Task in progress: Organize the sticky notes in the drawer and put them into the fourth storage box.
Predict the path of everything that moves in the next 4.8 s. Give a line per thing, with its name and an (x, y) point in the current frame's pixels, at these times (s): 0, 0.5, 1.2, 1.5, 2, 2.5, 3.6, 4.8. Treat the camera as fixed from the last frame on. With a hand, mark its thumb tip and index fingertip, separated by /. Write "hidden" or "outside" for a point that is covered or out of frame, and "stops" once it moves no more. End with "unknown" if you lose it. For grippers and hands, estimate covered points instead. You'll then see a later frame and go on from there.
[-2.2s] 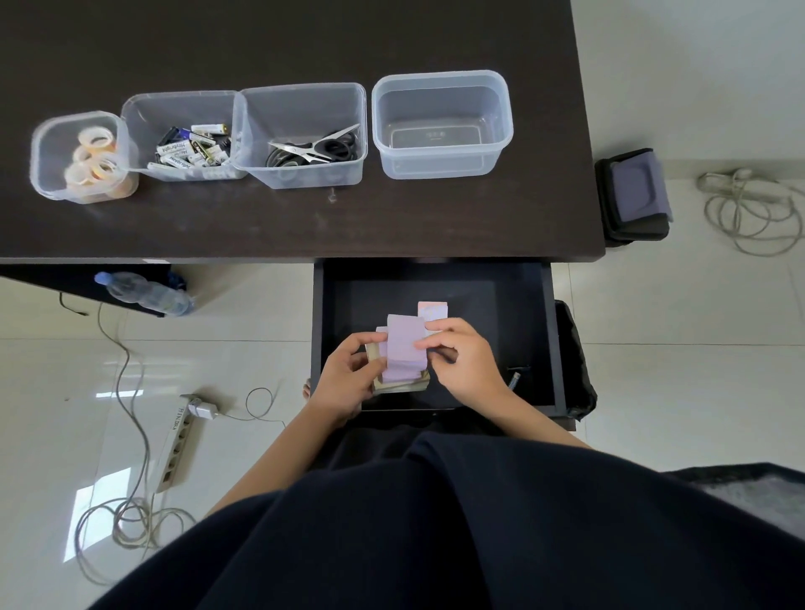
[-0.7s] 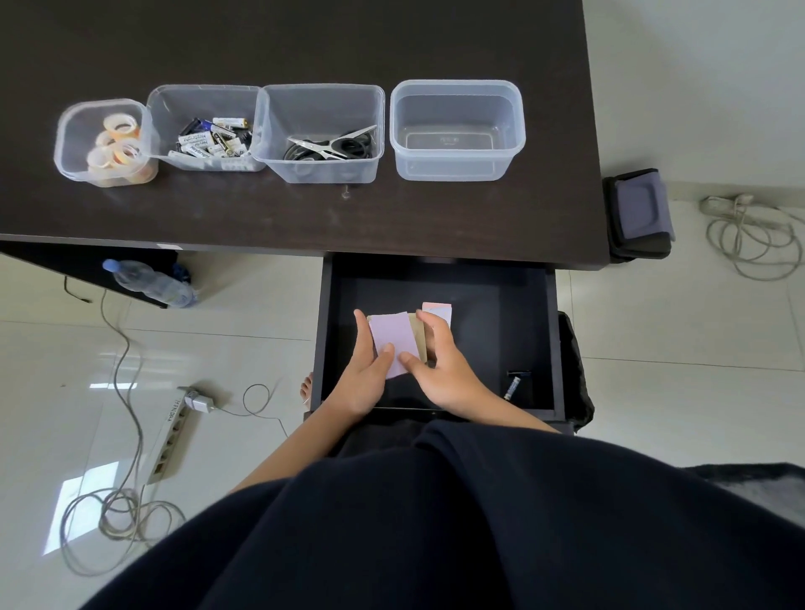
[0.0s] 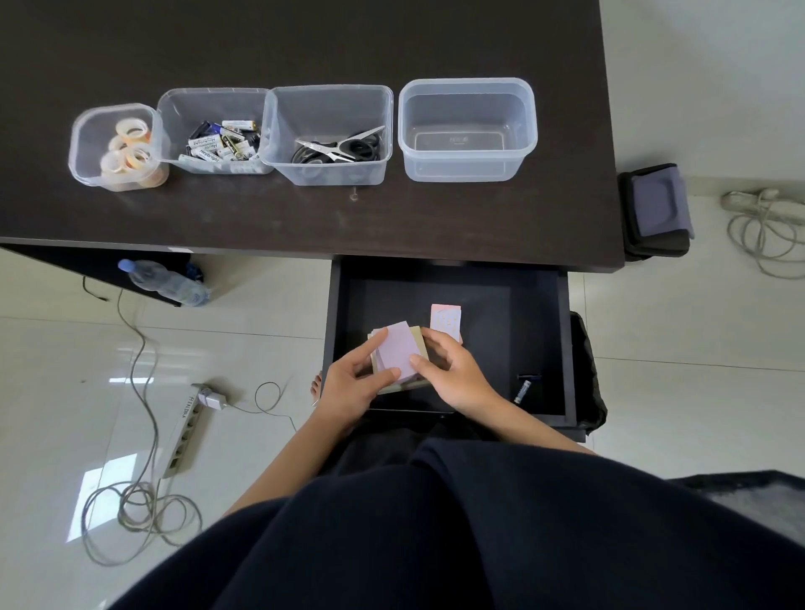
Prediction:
stack of purple and yellow sticky notes: (399, 353) (376, 366) (401, 362) (405, 363) (409, 375) (399, 368) (396, 370) (402, 354)
pink sticky note pad: (447, 322) (443, 322) (445, 318) (440, 324) (412, 338) (411, 348) (409, 352) (396, 347)
left hand: (398, 373)/(388, 331) (382, 383)/(367, 345) (400, 376)/(397, 340) (406, 377)/(403, 342) (408, 381)/(404, 347) (406, 377)/(401, 339) (400, 386)/(394, 341) (388, 356)/(375, 317)
right hand: (411, 358)/(414, 334) (430, 335)/(459, 317) (455, 313)/(455, 317) (442, 323)/(455, 325) (424, 350)/(420, 337) (417, 326)/(422, 322) (409, 384)/(400, 343) (398, 351)/(412, 309)

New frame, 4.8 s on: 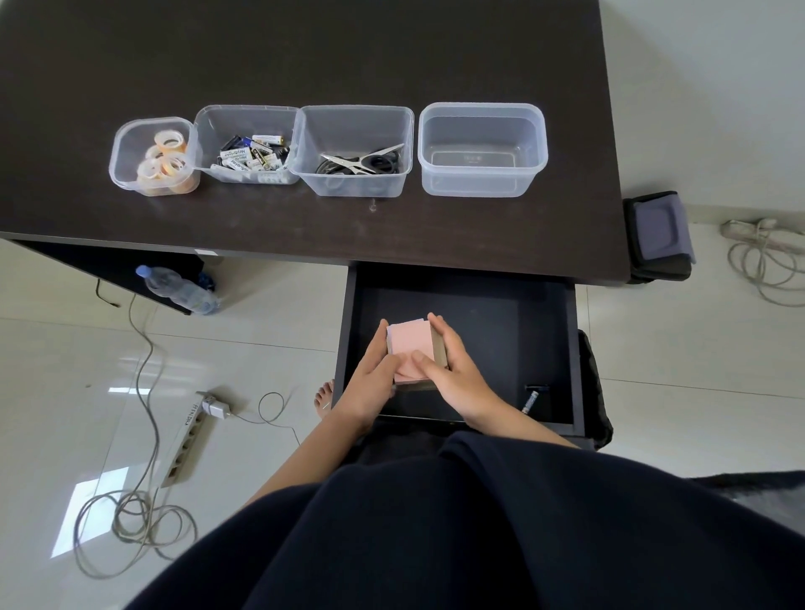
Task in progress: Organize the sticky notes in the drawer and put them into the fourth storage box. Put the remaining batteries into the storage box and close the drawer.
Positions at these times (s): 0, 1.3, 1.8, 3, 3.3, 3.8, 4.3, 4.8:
stack of purple and yellow sticky notes: (416, 356) (462, 149) (449, 162) (446, 155) (453, 159) stops
pink sticky note pad: (411, 348) (447, 139) (439, 149) (437, 140) stops
small white and black battery: (530, 402) (530, 402) (530, 402) (530, 402) (530, 402) (530, 402) (518, 397) (510, 382)
left hand: (403, 357)/(391, 320) (436, 165)/(425, 125) (432, 173)/(428, 126) (426, 172)/(425, 124) (432, 177)/(425, 129) (397, 348)/(383, 313) (394, 385)/(376, 342) (394, 385)/(376, 343)
right hand: (413, 352)/(426, 313) (445, 142)/(467, 117) (434, 155)/(474, 132) (431, 157)/(457, 131) (481, 147)/(492, 128) (526, 381)/(515, 371) (528, 390)/(524, 389) (523, 381)/(512, 385)

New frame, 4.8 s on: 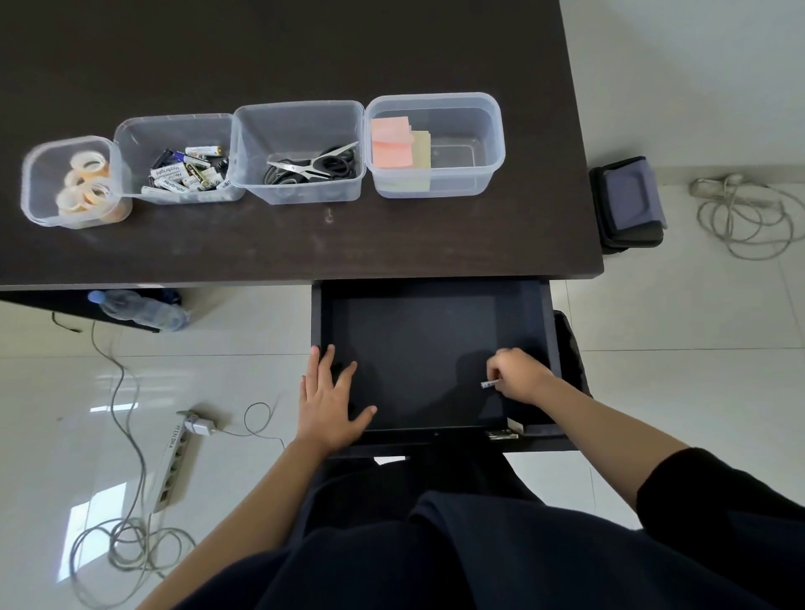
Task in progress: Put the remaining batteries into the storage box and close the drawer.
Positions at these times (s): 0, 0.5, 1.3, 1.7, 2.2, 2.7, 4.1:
small white and black battery: (492, 384) (419, 319) (172, 144) hidden hidden hidden hidden
black desk drawer: (436, 358) (436, 358) (436, 358) (436, 358) (436, 358) (440, 355) (436, 299)
left hand: (373, 403)/(351, 360) (347, 356)/(327, 315) (150, 202)/(130, 174) (148, 214)/(127, 182) (248, 339)/(234, 309) (349, 462)/(319, 418) (340, 294)/(310, 269)
right hand: (505, 381)/(495, 385) (420, 322)/(420, 314) (193, 155)/(184, 150) (202, 165)/(192, 162) (320, 367)/(322, 350) (429, 460)/(503, 455) (421, 287)/(480, 298)

